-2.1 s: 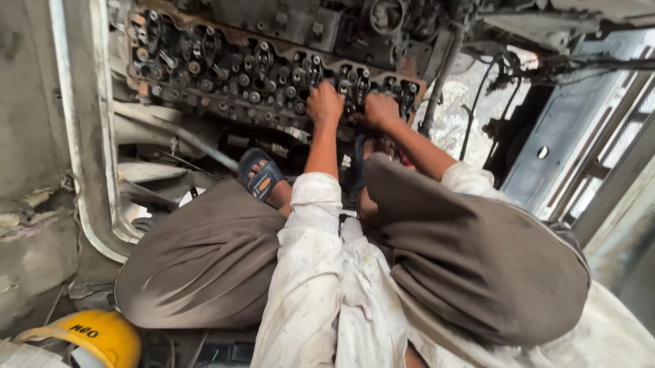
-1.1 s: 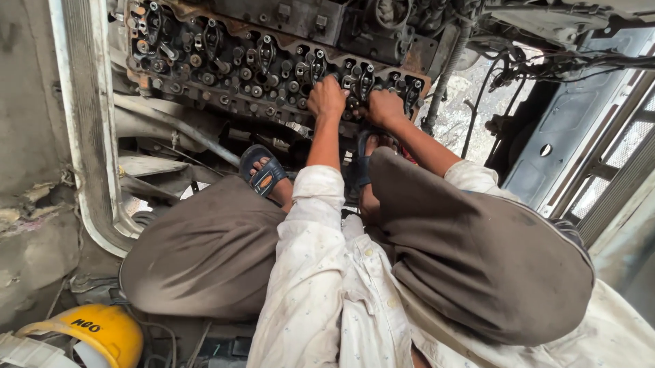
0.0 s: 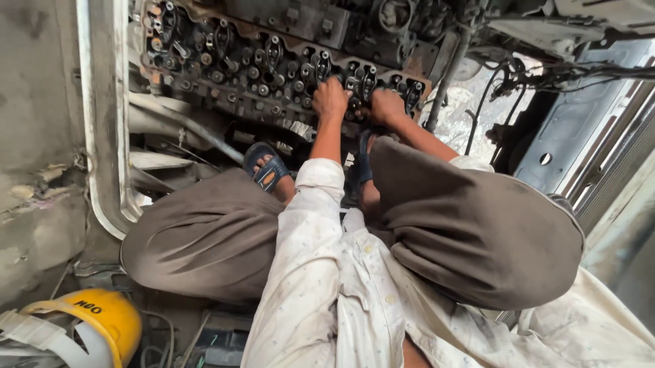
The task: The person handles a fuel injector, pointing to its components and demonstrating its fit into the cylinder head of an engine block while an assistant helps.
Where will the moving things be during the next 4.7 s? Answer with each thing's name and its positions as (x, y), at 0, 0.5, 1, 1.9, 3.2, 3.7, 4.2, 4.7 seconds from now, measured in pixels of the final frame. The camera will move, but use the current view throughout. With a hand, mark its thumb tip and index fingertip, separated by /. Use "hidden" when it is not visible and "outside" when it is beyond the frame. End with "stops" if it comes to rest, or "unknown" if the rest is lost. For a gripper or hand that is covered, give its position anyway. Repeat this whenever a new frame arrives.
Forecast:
left hand: (351, 91)/(338, 84) (347, 93)/(342, 95) (316, 83)/(316, 82) (385, 69)/(365, 47) (372, 61)/(358, 42) outside unknown
right hand: (358, 109)/(377, 101) (357, 113)/(377, 104) (360, 98)/(367, 95) (314, 110)/(303, 73) (301, 111)/(296, 80) (323, 120)/(323, 86) (371, 69)/(372, 80) outside

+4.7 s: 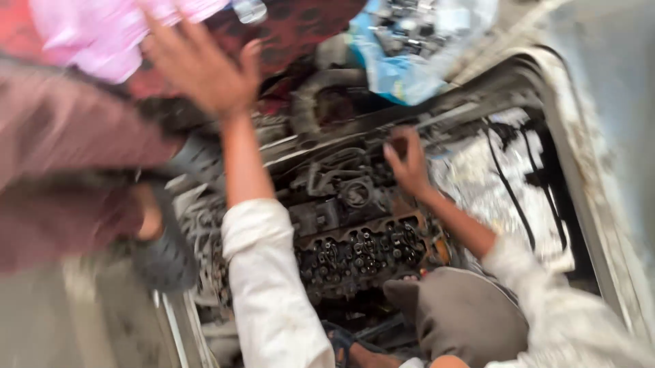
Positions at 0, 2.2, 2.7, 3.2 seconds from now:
left hand: (252, 41)/(173, 5) (254, 50)/(201, 1) (247, 41)/outside (260, 43)/(204, 14)
right hand: (387, 148)/(395, 136) outside outside outside

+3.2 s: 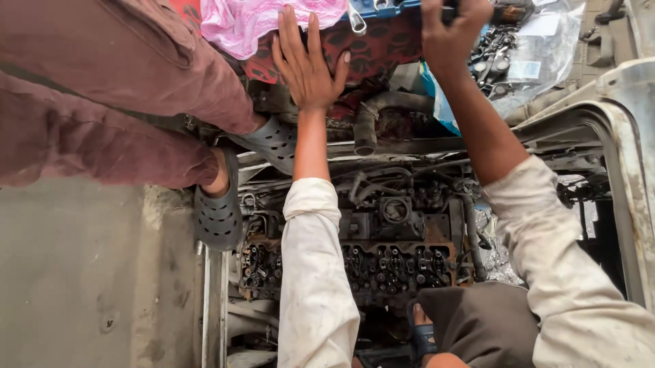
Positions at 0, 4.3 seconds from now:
dark metal injector clamp: (450, 11) (401, 179)
left hand: (342, 46)/(306, 13) (299, 212)/(277, 207)
right hand: outside/(431, 0) (397, 169)/(381, 179)

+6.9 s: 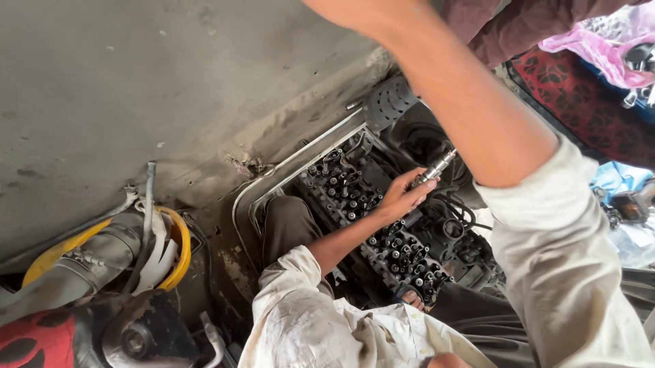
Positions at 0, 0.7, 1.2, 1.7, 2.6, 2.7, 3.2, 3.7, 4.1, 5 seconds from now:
silver fuel injector: (433, 170) (427, 167) (428, 171) (430, 179) (444, 209) (445, 208) (444, 193) (448, 184) (440, 184) (445, 196)
dark metal injector clamp: hidden hidden outside (530, 181) (507, 214) (506, 216) (499, 218) (486, 221) (514, 219) (493, 223)
left hand: (433, 184)/(438, 181) (432, 177)/(436, 175) (436, 179)/(440, 177) (433, 193)/(437, 186) (444, 219)/(448, 202) (446, 218)/(448, 198) (450, 209)/(444, 182) (442, 197)/(445, 172) (434, 196)/(436, 185) (435, 203)/(446, 202)

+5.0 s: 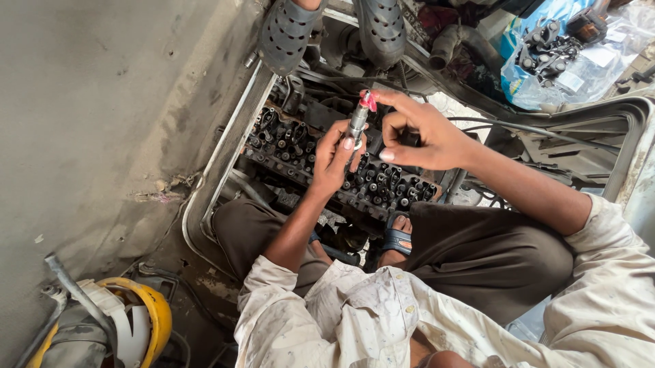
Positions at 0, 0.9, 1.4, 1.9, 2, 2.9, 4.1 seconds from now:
silver fuel injector: (357, 123) (354, 143) (351, 134) (357, 127) (357, 127) (351, 141) (347, 146)
dark metal injector clamp: (409, 137) (414, 135) (406, 142) (397, 140) (397, 141) (402, 150) (394, 162)
left hand: (349, 138)/(362, 127) (339, 133)/(362, 154) (336, 129)/(360, 144) (348, 131)/(362, 135) (349, 130)/(363, 135) (357, 150)/(354, 136) (343, 147)/(347, 135)
right hand: (384, 155)/(370, 91) (393, 151)/(368, 97) (387, 160)/(364, 98) (374, 156)/(357, 96) (374, 156)/(355, 98) (403, 152)/(409, 125) (400, 169)/(417, 137)

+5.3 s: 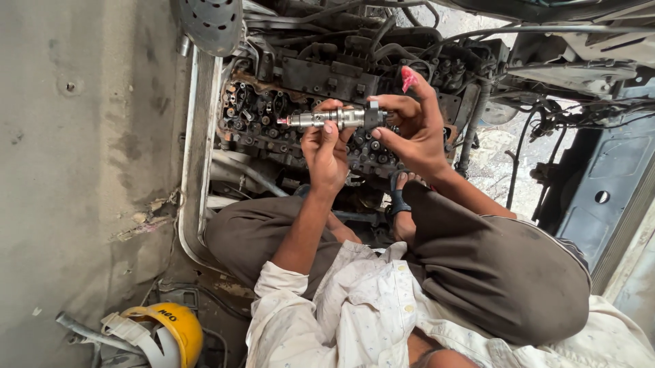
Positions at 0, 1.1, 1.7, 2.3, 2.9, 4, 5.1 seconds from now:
silver fuel injector: (338, 119) (341, 119) (337, 117) (323, 119) (333, 120) (354, 125) (385, 117)
dark metal injector clamp: (372, 117) (376, 116) (394, 111) (377, 130) (367, 133) (377, 124) (401, 123)
left hand: (330, 124)/(334, 106) (346, 122)/(341, 110) (338, 123)/(332, 106) (323, 112)/(320, 113) (329, 110)/(333, 117) (347, 123)/(353, 121) (393, 131)/(375, 119)
right hand: (376, 134)/(406, 72) (382, 133)/(409, 78) (395, 125)/(416, 76) (377, 141)/(416, 104) (365, 145)/(413, 100) (373, 141)/(413, 82) (407, 129)/(425, 105)

